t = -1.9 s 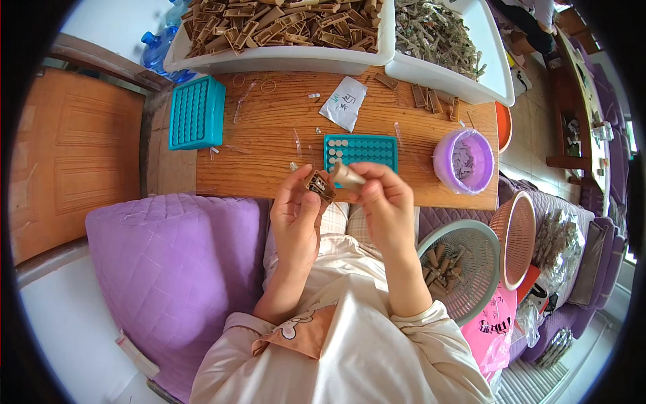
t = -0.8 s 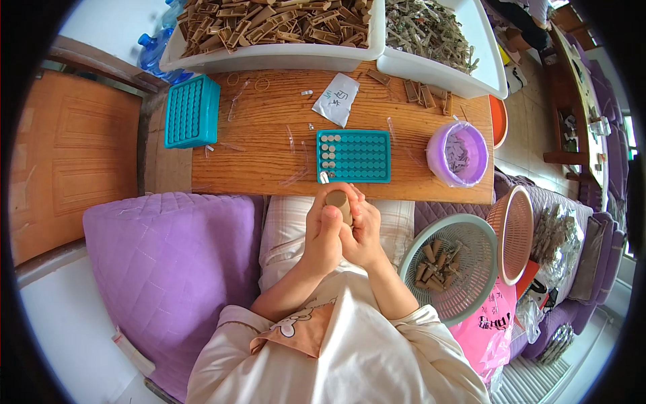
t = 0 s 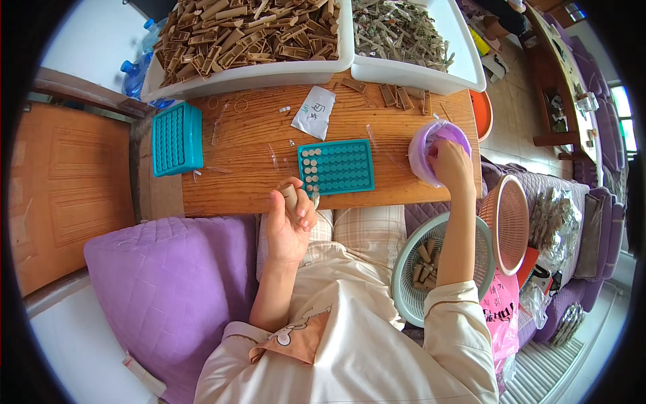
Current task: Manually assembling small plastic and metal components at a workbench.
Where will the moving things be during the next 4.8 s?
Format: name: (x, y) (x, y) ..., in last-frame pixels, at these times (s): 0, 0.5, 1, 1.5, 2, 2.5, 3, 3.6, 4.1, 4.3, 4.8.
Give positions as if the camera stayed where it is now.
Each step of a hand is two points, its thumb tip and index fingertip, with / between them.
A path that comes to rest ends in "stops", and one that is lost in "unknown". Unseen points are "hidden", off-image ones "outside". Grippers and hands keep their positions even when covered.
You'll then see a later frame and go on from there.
brown cork-shaped casing with light string: (291, 199) (307, 195) (310, 197) (312, 199) (319, 199) (318, 203) (315, 200) (329, 214) (333, 226) (337, 226) (339, 225)
small white pull tab: hidden hidden hidden hidden hidden hidden hidden (377, 223) (348, 212) stops
left hand: (267, 189)/(299, 184) (290, 196)/(300, 178) (291, 193)/(311, 180) (294, 194)/(315, 182) (305, 193)/(323, 185) (302, 195)/(320, 185) (298, 193)/(317, 185) (311, 204)/(336, 192) (320, 217)/(343, 204) (325, 217)/(346, 207) (328, 211)/(350, 205)
right hand: (434, 155)/(436, 151) (441, 151)/(442, 149) (436, 148)/(433, 143) (439, 176)/(440, 174) (426, 218)/(424, 212) (401, 220)/(406, 204) (388, 231)/(387, 225) (386, 221)/(380, 218) (360, 223)/(359, 208) (362, 233)/(358, 218) (366, 231)/(362, 219)

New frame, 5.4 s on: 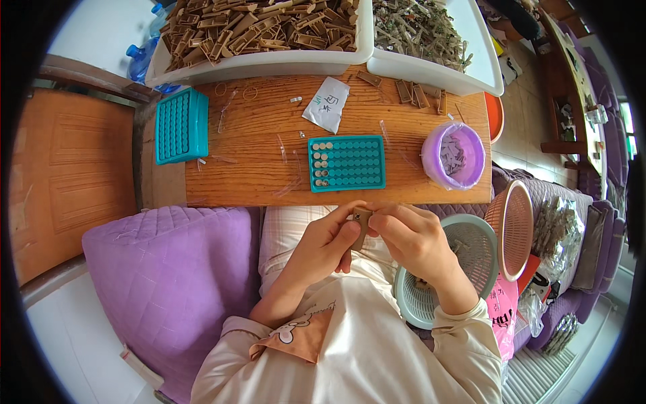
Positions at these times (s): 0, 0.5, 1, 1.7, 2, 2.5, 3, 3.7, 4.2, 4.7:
brown cork-shaped casing with light string: (359, 227) (360, 227) (339, 218) (427, 232) hidden hidden hidden hidden hidden hidden
brown plastic casing body: hidden hidden hidden hidden hidden hidden (218, 34) (284, 198) (296, 174) (314, 190)
circuit board with wire light string: hidden hidden hidden hidden hidden hidden hidden outside (394, 143) (340, 202)
left hand: (358, 217)/(369, 208) (352, 217)/(373, 213) (346, 233)/(342, 221) (323, 217)/(324, 216) (269, 123)/(269, 115) (246, 46)/(240, 36) (224, 42)/(212, 32) (283, 195)/(290, 185) (286, 172)/(307, 152) (315, 199)/(323, 173)
right hand: (380, 234)/(382, 223) (373, 226)/(379, 215) (406, 201)/(379, 210) (433, 254)/(408, 228) (481, 234)/(472, 230) (497, 167)/(496, 158) (421, 31)/(433, 30) outside (423, 106)/(404, 101) (352, 200)/(355, 199)

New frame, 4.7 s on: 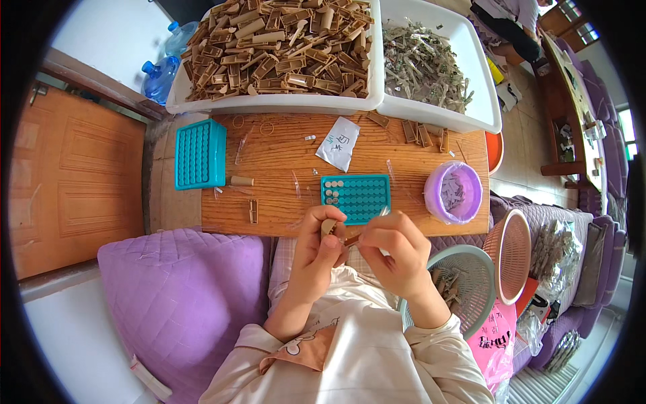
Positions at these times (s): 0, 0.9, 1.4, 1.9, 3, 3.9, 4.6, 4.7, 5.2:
brown plastic casing body: (331, 229) (349, 241) (356, 244) (359, 251) (337, 244) (337, 237) (294, 212) (293, 215) (301, 219)
circuit board with wire light string: (353, 239) (358, 243) (363, 247) (366, 255) (343, 249) (340, 239) hidden hidden hidden
left hand: (333, 238)/(339, 214) (345, 255)/(353, 223) (361, 257)/(358, 218) (358, 266)/(358, 228) (328, 246)/(336, 217) (340, 247)/(337, 226) (287, 209)/(292, 193) (288, 211)/(293, 196) (300, 215)/(306, 204)
right hand: (363, 238)/(366, 238) (363, 249)/(369, 250) (367, 254)/(375, 252) (369, 262)/(376, 260) (358, 254)/(364, 232) (342, 243)/(342, 217) (349, 184)/(349, 178) (348, 184)/(347, 179) (312, 225)/(306, 215)

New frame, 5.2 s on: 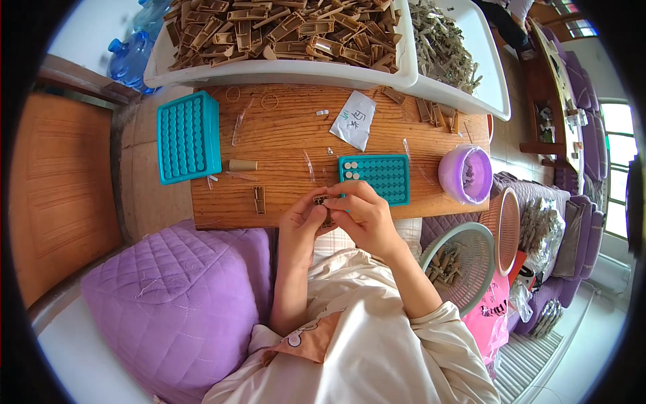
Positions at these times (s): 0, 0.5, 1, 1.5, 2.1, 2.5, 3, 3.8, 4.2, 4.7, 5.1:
brown plastic casing body: (322, 207) (324, 211) (333, 213) (332, 220) (337, 213) (340, 216) (342, 222) (350, 224) (350, 223) (350, 220) (335, 214)
small bunch of brown casing halves: (436, 115) (436, 115) (436, 115) (436, 115) (436, 115) (436, 115) (436, 115) (400, 110) (400, 113) (401, 116) (401, 120)
left hand: (323, 204)/(324, 189) (324, 206)/(325, 191) (334, 220)/(333, 197) (331, 216)/(337, 201) (340, 218)/(341, 197) (344, 222)/(344, 205) (344, 230)/(349, 213) (351, 230)/(355, 213) (354, 230)/(357, 213) (352, 226)/(356, 210) (333, 214)/(334, 192)
right hand: (337, 214)/(333, 204) (360, 166)/(360, 162) (347, 215)/(345, 209) (362, 176)/(360, 169) (346, 214)/(348, 211) (355, 219)/(354, 208) (437, 110)/(445, 108) (417, 115)/(421, 105) (383, 98)/(389, 93) (385, 98)/(390, 92) (409, 116)/(411, 103)

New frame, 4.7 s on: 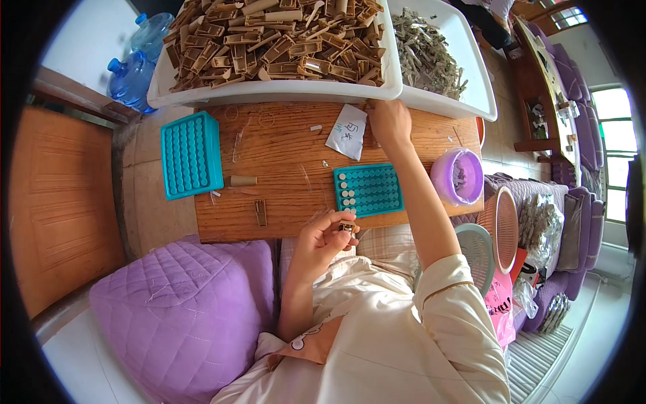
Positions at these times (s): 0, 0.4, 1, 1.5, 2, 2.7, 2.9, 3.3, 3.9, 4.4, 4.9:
brown plastic casing body: (346, 227) (331, 222) (323, 218) (326, 220) (334, 221) (339, 230) (338, 233) (336, 232) (323, 231) (341, 224) (341, 221)
brown plastic cover half: hidden (391, 120) (344, 214) (337, 218) (341, 223) (340, 233) (338, 237) hidden hidden hidden hidden
rounded brown casing half: hidden (377, 116) (321, 162) stops
left hand: (348, 233)/(352, 218) (329, 222)/(330, 202) (319, 226)/(314, 202) (329, 231)/(323, 205) (334, 231)/(330, 206) (343, 241)/(341, 211) (333, 242)/(343, 216) (314, 236)/(349, 224) (294, 226)/(325, 221) (320, 224)/(345, 207) (321, 219)/(338, 204)
right hand: (375, 110)/(379, 104) (397, 125)/(398, 113) (353, 218)/(356, 205) (343, 229)/(345, 212) (344, 234)/(347, 218) (341, 241)/(352, 224) (332, 249)/(340, 228) (328, 249)/(343, 241) (325, 251)/(343, 245) (345, 240)/(350, 244) (467, 171)/(464, 168)

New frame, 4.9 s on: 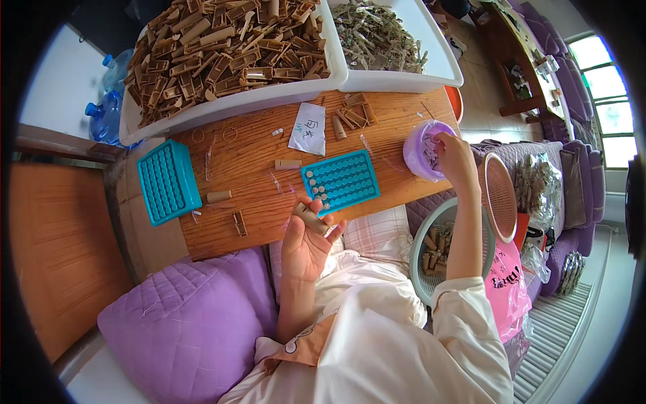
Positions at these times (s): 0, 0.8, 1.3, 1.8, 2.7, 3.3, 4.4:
brown plastic casing body: (311, 218) (327, 222) (339, 237) (345, 239) (345, 245) (347, 239) (343, 231)
left hand: (290, 220)/(306, 202) (307, 219)/(328, 205) (316, 228)/(342, 214) (328, 229)/(352, 223) (332, 234)/(355, 222) (340, 227)/(357, 218) (333, 217)/(353, 211)
right hand: (442, 144)/(439, 141) (433, 158)/(429, 152) (355, 227)/(341, 219) (358, 229)/(354, 223) (358, 244)/(359, 241) (360, 231)/(362, 228) (354, 220)/(355, 215)

